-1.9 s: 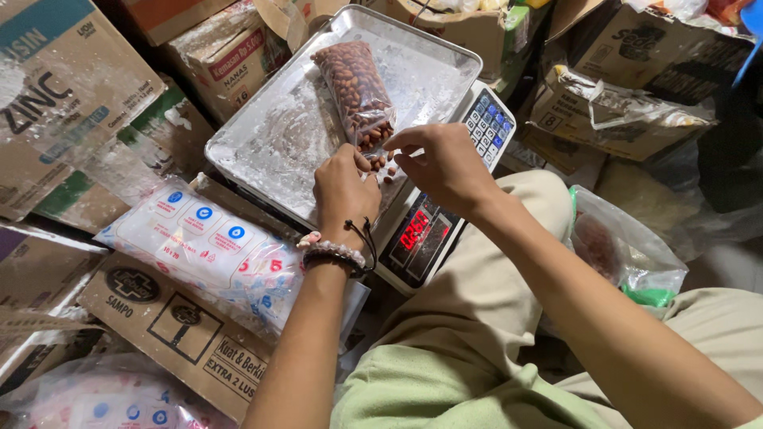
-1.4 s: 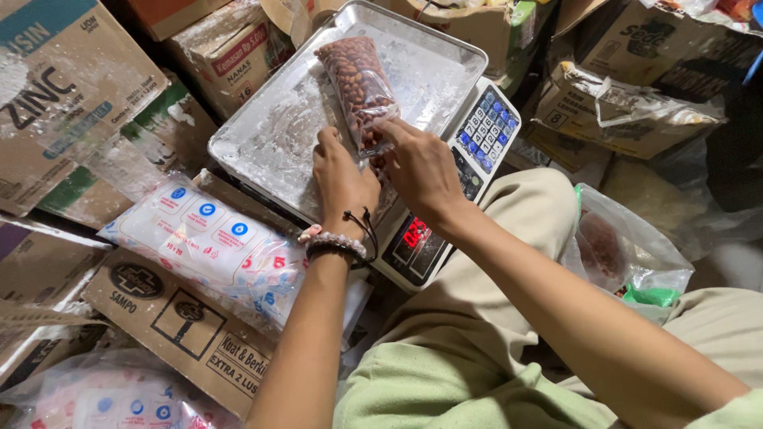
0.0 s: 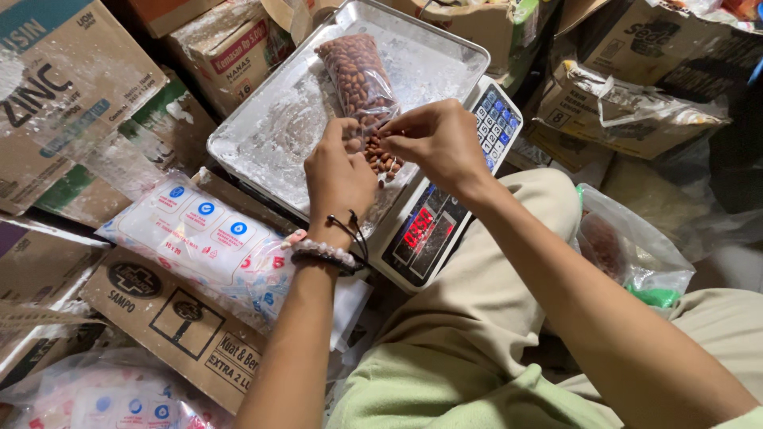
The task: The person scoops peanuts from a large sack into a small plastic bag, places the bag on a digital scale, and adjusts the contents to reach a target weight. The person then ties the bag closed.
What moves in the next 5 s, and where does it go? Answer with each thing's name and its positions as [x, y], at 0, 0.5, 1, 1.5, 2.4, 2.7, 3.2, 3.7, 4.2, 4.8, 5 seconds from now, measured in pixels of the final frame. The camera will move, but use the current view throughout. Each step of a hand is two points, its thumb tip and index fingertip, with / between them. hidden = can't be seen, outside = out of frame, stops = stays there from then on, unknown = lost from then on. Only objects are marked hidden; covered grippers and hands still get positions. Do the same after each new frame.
small clear plastic bag of peanuts: [359, 83] [359, 83] [359, 83] [359, 83] [359, 83] [359, 83] [359, 83] [359, 83] [350, 88] [347, 60] [341, 56]
left hand: [355, 157]/[355, 128] [355, 152]/[357, 127] [396, 160]/[406, 133] [471, 186]/[490, 162] [548, 219]/[567, 203] [532, 204]/[551, 186] [432, 197]/[436, 189] [366, 168]/[347, 166] [357, 141]/[351, 145] outside/[309, 21] outside/[300, 2]
right hand: [387, 144]/[383, 132] [422, 128]/[416, 123] [478, 142]/[466, 140] [613, 202]/[610, 197] [609, 195]/[613, 189] [573, 149]/[572, 143] [415, 147]/[405, 130] [400, 137]/[410, 121] [394, 120]/[402, 120] outside/[386, 11] outside

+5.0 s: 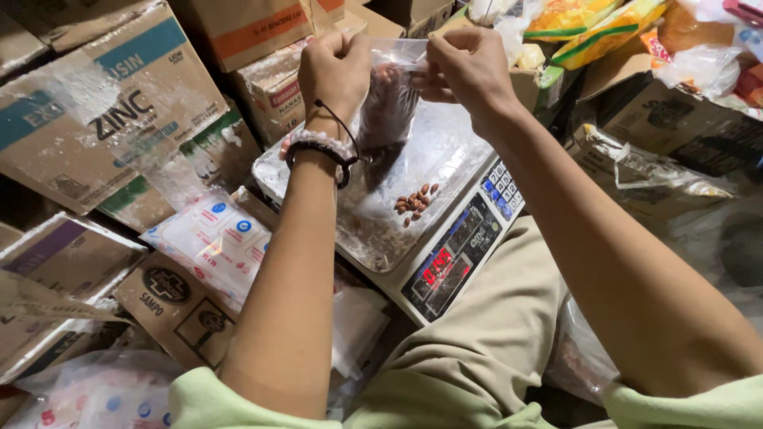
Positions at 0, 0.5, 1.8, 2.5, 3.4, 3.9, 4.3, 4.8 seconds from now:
small clear plastic bag of peanuts: [384, 110] [386, 107] [372, 129] [377, 125] [385, 116] [376, 120] [378, 125] [373, 129]
bunch of loose peanuts: [415, 203] [415, 203] [415, 203] [415, 203] [415, 203] [415, 203] [386, 211] [386, 208]
left hand: [360, 33]/[357, 64] [356, 45]/[360, 74] [342, 68]/[340, 74] [352, 67]/[357, 90] [366, 59]/[361, 87] [352, 68]/[366, 58] [352, 78]/[366, 71] [348, 83]/[366, 69]
right hand: [431, 44]/[429, 64] [435, 39]/[443, 48] [393, 213]/[381, 204] [399, 171]/[401, 166] [382, 54]/[378, 53] [423, 157]/[409, 145] [412, 189]/[397, 187] [395, 223]/[378, 204]

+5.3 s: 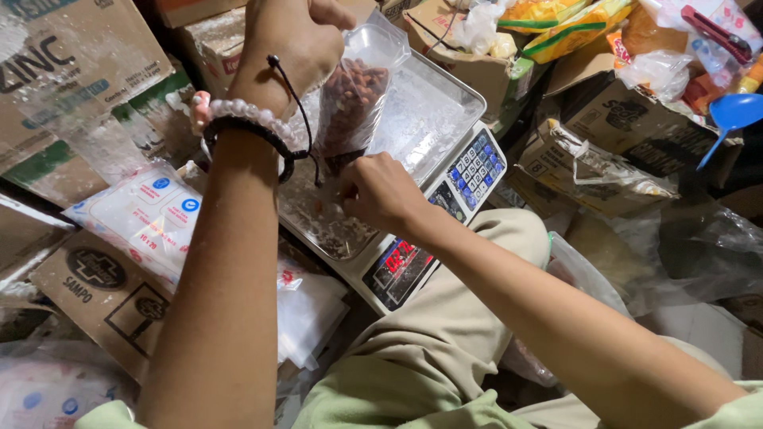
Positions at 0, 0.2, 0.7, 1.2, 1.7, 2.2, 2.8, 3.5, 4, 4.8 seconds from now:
left hand: [326, 39]/[348, 23] [327, 40]/[348, 20] [327, 43]/[349, 21] [327, 32]/[344, 14] [329, 30]/[350, 10] stops
right hand: [352, 203]/[342, 194] [354, 199]/[349, 193] [396, 71]/[401, 71] [370, 13]/[380, 23] [369, 177]/[350, 164] [342, 196]/[349, 190] [391, 135]/[382, 124] [377, 123]/[366, 117] [357, 183]/[341, 182] [335, 189]/[339, 191]

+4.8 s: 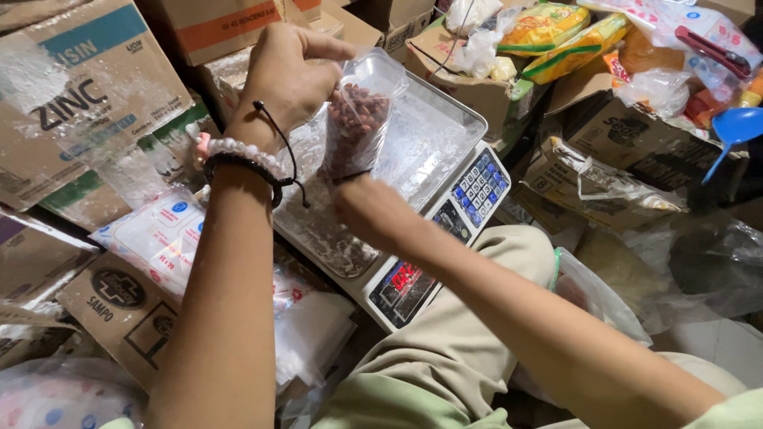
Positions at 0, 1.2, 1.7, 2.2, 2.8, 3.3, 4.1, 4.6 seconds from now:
small clear plastic bag of peanuts: [359, 123] [360, 123] [361, 123] [370, 127] [373, 129] [377, 120] [386, 142] [382, 139]
left hand: [328, 74]/[350, 53] [334, 70]/[357, 53] [331, 55]/[352, 52] [337, 70]/[363, 68] [368, 151]/[293, 10] [369, 58]/[369, 70] [385, 93]/[402, 86] [345, 78]/[387, 75]
right hand: [338, 212]/[342, 214] [425, 129]/[393, 78] [403, 65]/[400, 70] [410, 75]/[413, 76] [411, 81]/[416, 77] [417, 62]/[415, 62] [395, 102]/[411, 73] [397, 128]/[394, 75]

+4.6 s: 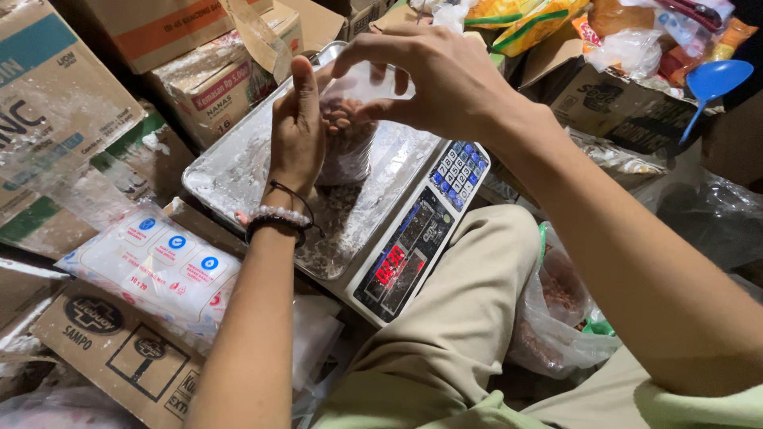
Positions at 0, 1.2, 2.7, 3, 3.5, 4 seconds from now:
small clear plastic bag of peanuts: [346, 131] [349, 143] [353, 136] [360, 141] [354, 148] [350, 142]
left hand: [298, 72]/[345, 64] [377, 117]/[370, 105] [380, 102]/[374, 111] [384, 112]/[365, 107] [379, 118]/[375, 116] [370, 120]/[370, 106]
right hand: [357, 118]/[345, 63] [357, 105]/[381, 106] [339, 123]/[364, 61] [350, 115]/[369, 86] [345, 120]/[364, 134] [347, 137]/[376, 141]

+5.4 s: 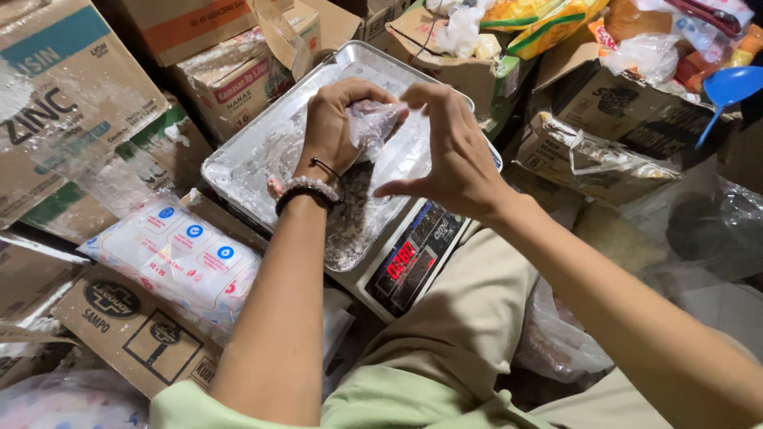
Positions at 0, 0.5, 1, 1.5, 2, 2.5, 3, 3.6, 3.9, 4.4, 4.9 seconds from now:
left hand: [393, 112]/[390, 102] [390, 109]/[390, 103] [387, 99]/[387, 93] [389, 100]/[378, 106] [384, 104]/[376, 101] [394, 105]/[386, 104] [393, 108]/[385, 99] [372, 87]/[374, 96] [363, 74]/[371, 81] [359, 92]/[366, 87] [370, 69]/[362, 90]
right hand: [380, 177]/[402, 99] [385, 127]/[355, 106] [374, 115]/[359, 97] [366, 98]/[361, 93] [359, 96]/[360, 103] [350, 106]/[355, 138] [356, 112]/[350, 137] [349, 46]/[368, 86] [385, 14]/[371, 31] [365, 59]/[349, 61] [348, 47]/[349, 78]

